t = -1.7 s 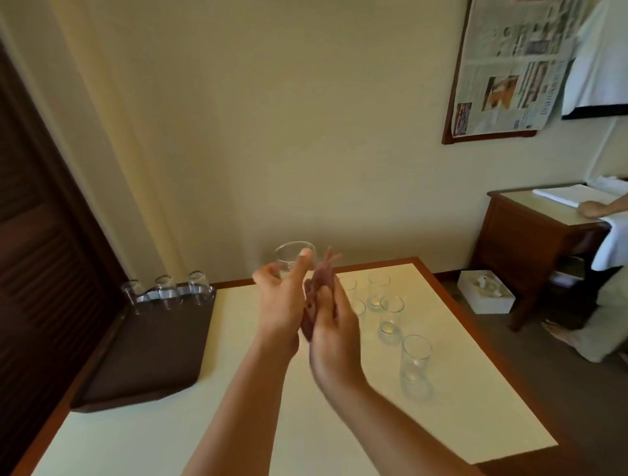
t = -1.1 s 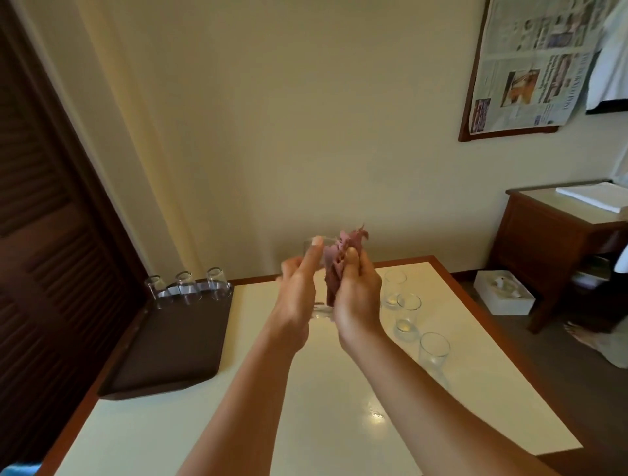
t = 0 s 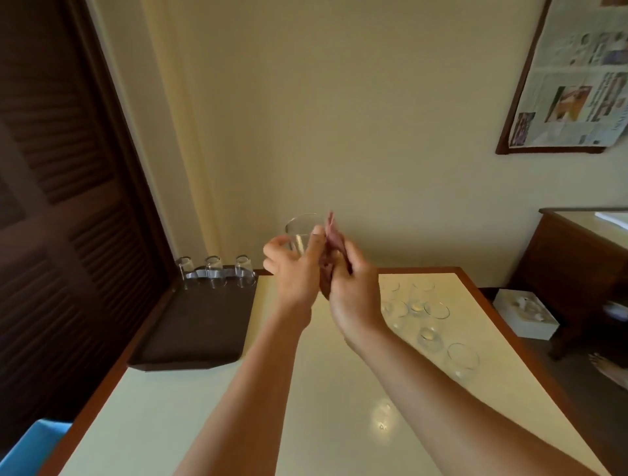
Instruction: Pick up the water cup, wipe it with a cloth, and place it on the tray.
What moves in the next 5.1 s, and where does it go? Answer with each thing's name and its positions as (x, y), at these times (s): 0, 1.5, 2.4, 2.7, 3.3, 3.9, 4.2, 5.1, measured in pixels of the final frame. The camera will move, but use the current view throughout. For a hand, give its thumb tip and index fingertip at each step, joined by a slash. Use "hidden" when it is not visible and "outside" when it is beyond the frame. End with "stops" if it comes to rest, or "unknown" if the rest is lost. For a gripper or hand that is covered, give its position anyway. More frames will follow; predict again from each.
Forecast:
pink cloth: (333, 245) (185, 285) (231, 315) (266, 318) (410, 362) (390, 264) (341, 258) (292, 273)
clear drinking glass: (306, 243) (163, 279) (173, 297) stops
clear drinking glass: (396, 317) (396, 317) (396, 317) (396, 317) (386, 319) (373, 298) (336, 286) (286, 290)
left hand: (324, 226)/(302, 240) (170, 269)/(158, 272) (163, 300)/(183, 278) (223, 292)/(228, 282) (395, 320)/(379, 297) (373, 259)/(396, 274) (329, 251)/(354, 259) (264, 252)/(285, 269)
right hand: (337, 248)/(327, 227) (195, 274)/(186, 273) (240, 304)/(232, 300) (273, 309)/(266, 305) (421, 347)/(409, 344) (390, 270)/(392, 254) (348, 248)/(346, 234) (301, 263)/(304, 239)

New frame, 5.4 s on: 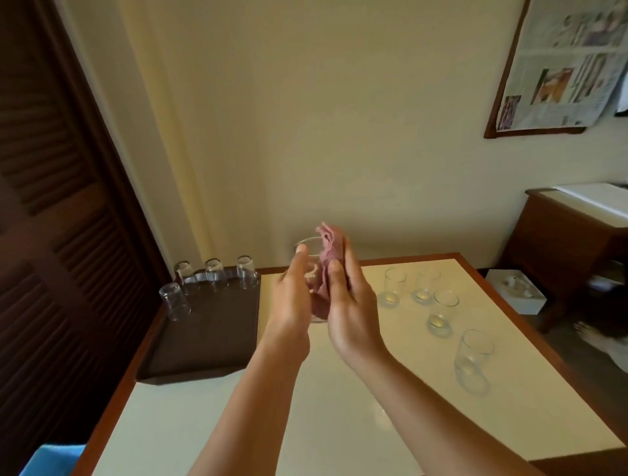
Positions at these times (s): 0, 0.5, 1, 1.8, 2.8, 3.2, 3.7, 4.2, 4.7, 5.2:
pink cloth: (329, 260) (368, 244) (370, 240) (364, 240) (301, 300) (277, 304) (285, 321) (318, 333) (465, 406) (522, 346)
clear drinking glass: (314, 279) (336, 241) (350, 255) (328, 241) (268, 274) (210, 298) (210, 300) (206, 296) stops
clear drinking glass: (473, 354) (473, 354) (473, 354) (473, 354) (473, 354) (473, 354) (473, 354) (473, 354) (473, 354) (458, 362)
left hand: (305, 249)/(331, 269) (351, 208)/(346, 229) (352, 233)/(370, 247) (351, 210)/(333, 229) (288, 258)/(270, 267) (221, 299)/(199, 290) (211, 301)/(212, 288) (251, 289)/(249, 274) (452, 368)/(440, 344) (472, 337)/(461, 344)
right hand: (332, 261)/(338, 227) (374, 248)/(371, 217) (376, 228)/(369, 204) (369, 236)/(360, 214) (306, 289)/(288, 284) (283, 290)/(276, 287) (290, 304)/(282, 302) (322, 316)/(314, 313) (473, 388)/(459, 379) (533, 338)/(522, 325)

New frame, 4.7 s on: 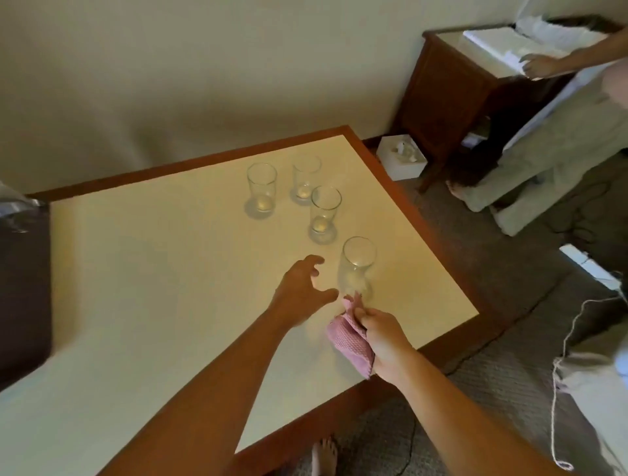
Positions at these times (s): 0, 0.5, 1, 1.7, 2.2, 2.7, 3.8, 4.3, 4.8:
pink cloth: (350, 337) (414, 263) (159, 217) (73, 132) (147, 142) (166, 190) (192, 169) (102, 249) (105, 246)
clear drinking glass: (357, 263) (349, 274) (180, 187) (116, 192) (177, 202) (156, 155) (201, 228) (94, 191) (33, 237)
left hand: (337, 296)/(324, 265) (359, 253)/(349, 260) (123, 149)/(209, 184) outside/(141, 156) (68, 77)/(177, 141) (60, 101)/(170, 162) (145, 154)/(214, 159) (51, 158)/(138, 191) (10, 201)/(44, 218)
right hand: (359, 311)/(344, 307) (428, 253)/(416, 234) (187, 248)/(160, 184) (97, 136)/(69, 53) (186, 154)/(155, 61) (196, 181)/(147, 107) (196, 113)/(150, 64) (110, 263)/(101, 171) (120, 210)/(72, 212)

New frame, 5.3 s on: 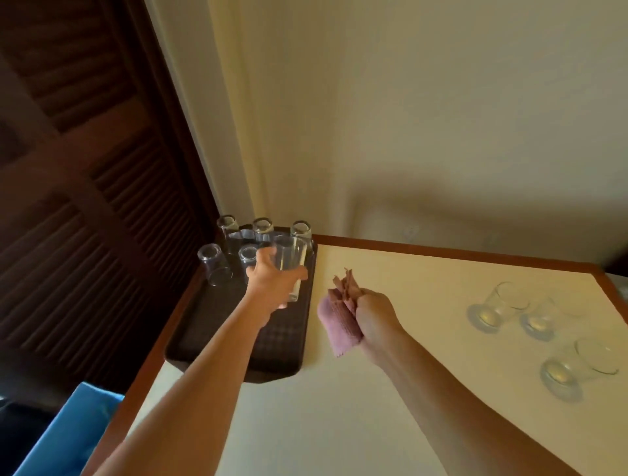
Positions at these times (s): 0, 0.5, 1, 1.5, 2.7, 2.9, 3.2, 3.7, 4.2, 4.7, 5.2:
pink cloth: (339, 319) (368, 319) (421, 339) (548, 385) (493, 366) (502, 388) (497, 424) (558, 409) outside outside outside
clear drinking glass: (498, 305) (498, 305) (498, 305) (491, 300) (451, 351) (444, 342) (455, 352) (480, 364) (536, 367) (581, 376) (626, 351)
left hand: (306, 271)/(276, 252) (286, 277)/(292, 255) (356, 270)/(347, 251) (523, 314)/(488, 281) (453, 315)/(515, 357) (433, 326)/(485, 370) (453, 330)/(528, 376) (495, 335)/(565, 356) (550, 345)/outside outside outside
right hand: (353, 295)/(334, 295) (376, 293)/(368, 307) (428, 313)/(418, 328) (557, 361)/(534, 360) (523, 338)/(500, 290) (552, 391)/(546, 309) (557, 417)/(528, 329) (621, 431)/(604, 320) outside outside outside

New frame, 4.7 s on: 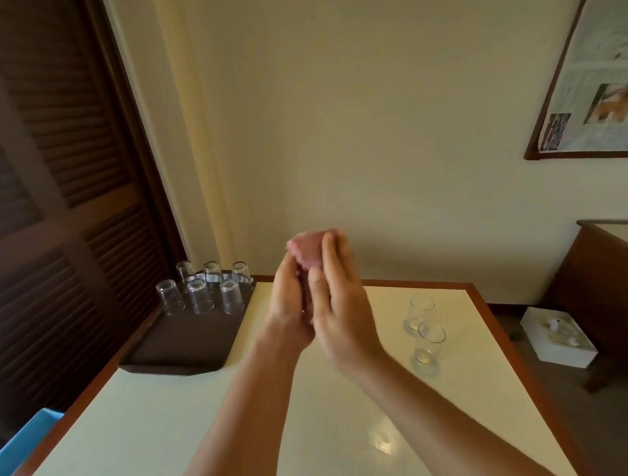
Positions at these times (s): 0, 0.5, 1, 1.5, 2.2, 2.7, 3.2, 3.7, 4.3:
pink cloth: (306, 257) (340, 263) (318, 265) (305, 243) (238, 326) (204, 319) (220, 330) (240, 340) (375, 375)
clear drinking glass: (302, 280) (328, 267) (318, 243) (299, 256) (192, 299) (141, 319) (154, 313) (151, 321) hidden
left hand: (302, 244)/(339, 252) (315, 240)/(351, 244) (296, 227)/(348, 236) (289, 230)/(331, 225) (217, 284)/(194, 295) (156, 308)/(143, 320) (153, 325)/(159, 306) (149, 327)/(161, 312) (346, 346)/(345, 340)
right hand: (317, 266)/(333, 228) (355, 247)/(350, 216) (332, 266)/(332, 230) (321, 233)/(324, 201) (238, 318)/(212, 314) (216, 304)/(202, 305) (232, 309)/(220, 312) (250, 322)/(239, 323) (374, 349)/(367, 362)

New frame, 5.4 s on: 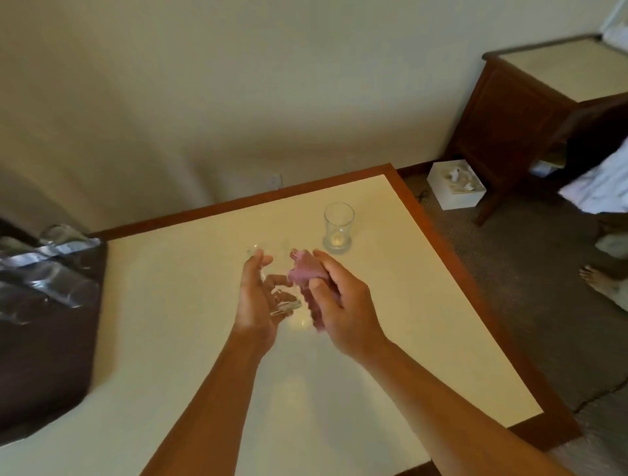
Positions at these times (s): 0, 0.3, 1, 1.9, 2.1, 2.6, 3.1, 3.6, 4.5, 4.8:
pink cloth: (309, 280) (128, 288) outside outside (20, 356) outside outside hidden outside outside
clear drinking glass: (274, 283) (144, 263) outside outside outside outside outside outside outside outside
left hand: (265, 249)/(287, 262) (129, 259)/(187, 275) outside outside outside outside outside/(19, 322) unknown
right hand: (314, 278)/(311, 254) (118, 303)/(142, 246) outside outside (7, 279)/outside outside outside unknown

